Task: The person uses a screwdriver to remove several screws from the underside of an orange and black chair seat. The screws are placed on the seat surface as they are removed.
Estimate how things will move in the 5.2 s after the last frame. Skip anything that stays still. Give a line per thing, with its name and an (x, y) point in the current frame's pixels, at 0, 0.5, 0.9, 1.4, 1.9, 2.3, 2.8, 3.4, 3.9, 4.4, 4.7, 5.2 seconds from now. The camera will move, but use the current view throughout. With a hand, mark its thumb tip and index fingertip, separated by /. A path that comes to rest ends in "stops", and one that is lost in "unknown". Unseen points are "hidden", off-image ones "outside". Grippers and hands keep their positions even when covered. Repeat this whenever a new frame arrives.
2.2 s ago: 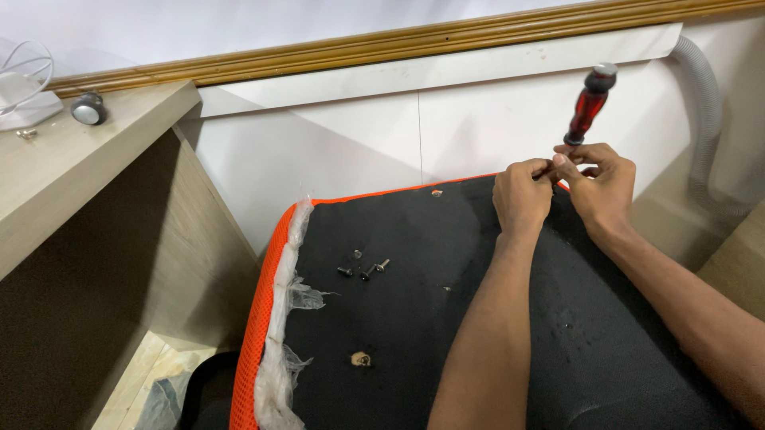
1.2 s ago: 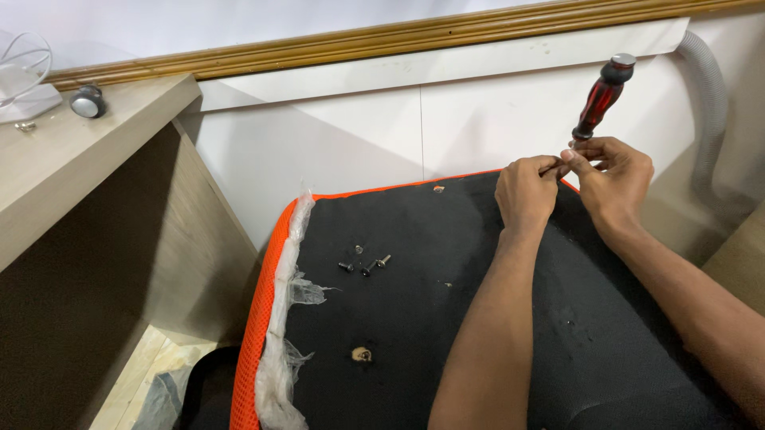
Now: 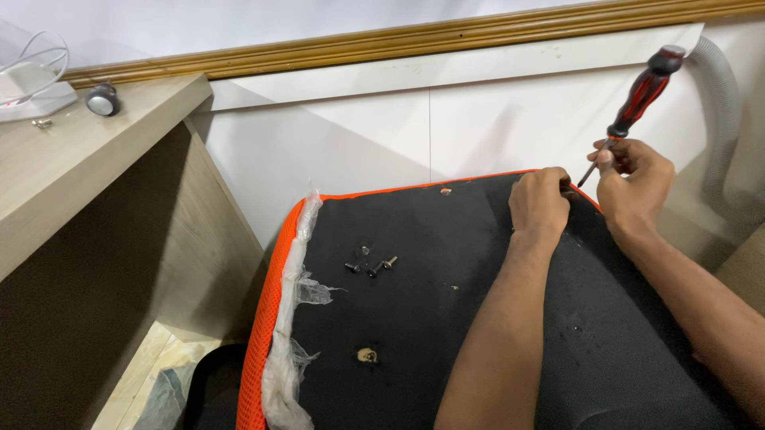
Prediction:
red and black screwdriver: (625, 121) (640, 131) (631, 150) (628, 150) (558, 150) (517, 145) (516, 144) (524, 136) (524, 142) (499, 146) (499, 146) (520, 140)
dark metal screw: hidden hidden (539, 226) (543, 273) stops
left hand: (565, 192)/(564, 186) (538, 178)/(530, 183) (544, 226)/(540, 217) (539, 218)/(541, 218) (445, 192)/(449, 180) (464, 196)/(473, 181) (490, 193)/(497, 181) (493, 189)/(506, 184) (501, 188)/(506, 181) (491, 186)/(497, 168) (495, 188)/(498, 177) (491, 191)/(500, 178)
right hand: (606, 152)/(600, 148) (603, 155)/(602, 155) (584, 161)/(584, 162) (581, 164)/(579, 166) (524, 171)/(526, 168) (495, 170)/(501, 164) (504, 170)/(512, 162) (507, 164)/(518, 163) (514, 169)/(513, 169) (501, 172)/(507, 166) (498, 172)/(504, 167) (500, 165)/(513, 166)

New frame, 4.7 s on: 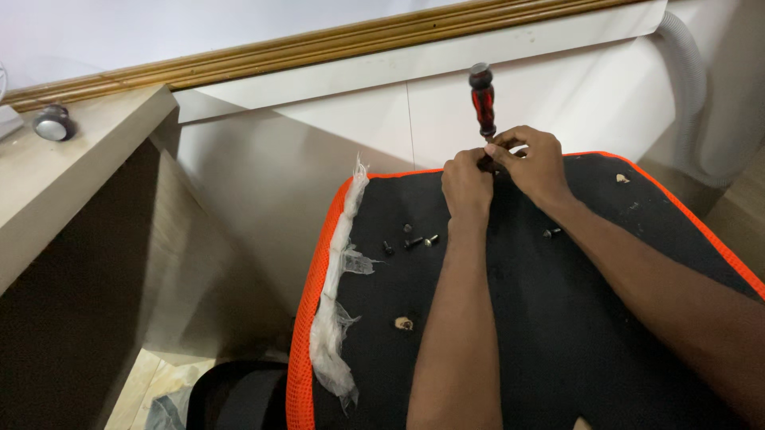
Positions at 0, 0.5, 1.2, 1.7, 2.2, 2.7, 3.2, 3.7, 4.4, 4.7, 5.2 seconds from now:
red and black screwdriver: (486, 123) (506, 115) (499, 116) (511, 113) stops
left hand: (486, 164)/(488, 153) (483, 167)/(490, 154) (485, 160)/(493, 153) (499, 153)/(495, 146) (493, 154)/(492, 151) stops
right hand: (488, 148)/(493, 143) (490, 141)/(502, 141) (492, 142)/(495, 140) (503, 141)/(503, 138) (497, 144)/(502, 138) stops

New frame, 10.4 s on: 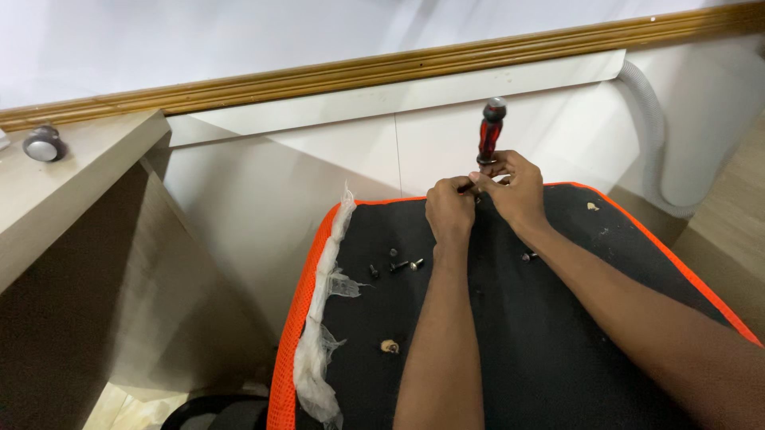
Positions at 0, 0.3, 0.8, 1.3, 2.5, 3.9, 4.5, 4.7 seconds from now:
red and black screwdriver: (486, 149) (497, 147) (492, 147) (492, 147) (498, 145) (511, 140) stops
left hand: (473, 185)/(474, 183) (480, 184)/(477, 183) (477, 184)/(475, 182) (478, 182)/(475, 181) (488, 180)/(485, 178) (494, 178)/(490, 179) stops
right hand: (472, 174)/(483, 159) (481, 171)/(489, 157) (480, 172)/(481, 161) (482, 172)/(485, 164) (488, 173)/(490, 170) (493, 169)/(496, 167) (497, 165)/(496, 161) (496, 169)/(496, 170)

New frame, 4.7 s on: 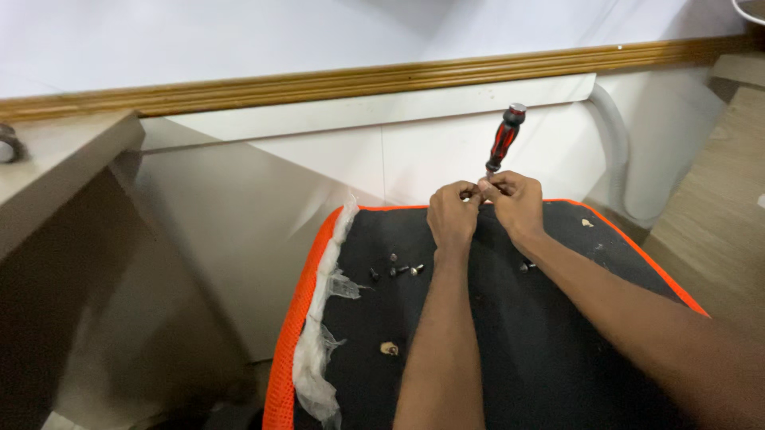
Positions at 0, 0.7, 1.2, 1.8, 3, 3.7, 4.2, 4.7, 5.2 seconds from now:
red and black screwdriver: (496, 156) (495, 153) (480, 154) (488, 155) (483, 156) (489, 158) (491, 158) (486, 156) (482, 159)

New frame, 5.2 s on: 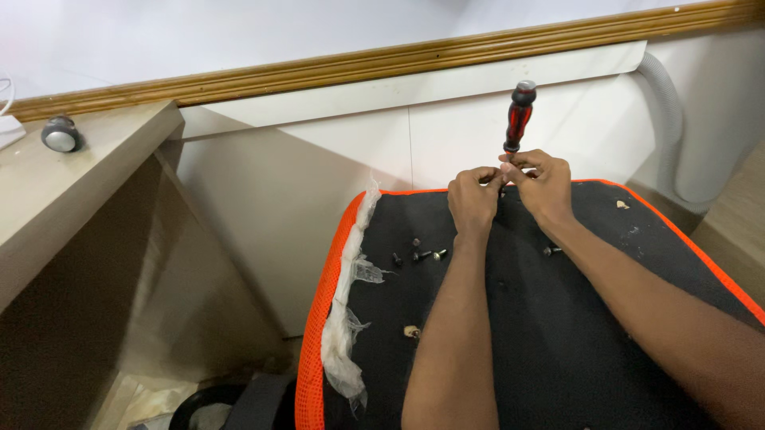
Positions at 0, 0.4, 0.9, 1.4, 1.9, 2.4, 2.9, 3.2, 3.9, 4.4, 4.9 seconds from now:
red and black screwdriver: (513, 137) (515, 136) (532, 134) (517, 133) (505, 136) (513, 136) (502, 133) (518, 133) (523, 127) (520, 131) (586, 124)
left hand: (504, 173)/(500, 174) (503, 173)/(499, 172) (505, 174)/(503, 171) (501, 172)/(498, 169) (503, 173)/(499, 170) (508, 172)/(500, 169) (503, 172)/(500, 172) (510, 178)/(500, 170) (513, 195)/(499, 181) (502, 190)/(494, 178) (498, 183)/(492, 182)
right hand: (504, 164)/(504, 157) (507, 162)/(504, 158) (515, 162)/(516, 157) (505, 161)/(502, 155) (500, 161)/(502, 153) (501, 161)/(504, 149) (498, 160)/(500, 154) (506, 158)/(507, 150) (515, 155)/(512, 140) (512, 159)/(504, 138) (563, 143)/(566, 121)

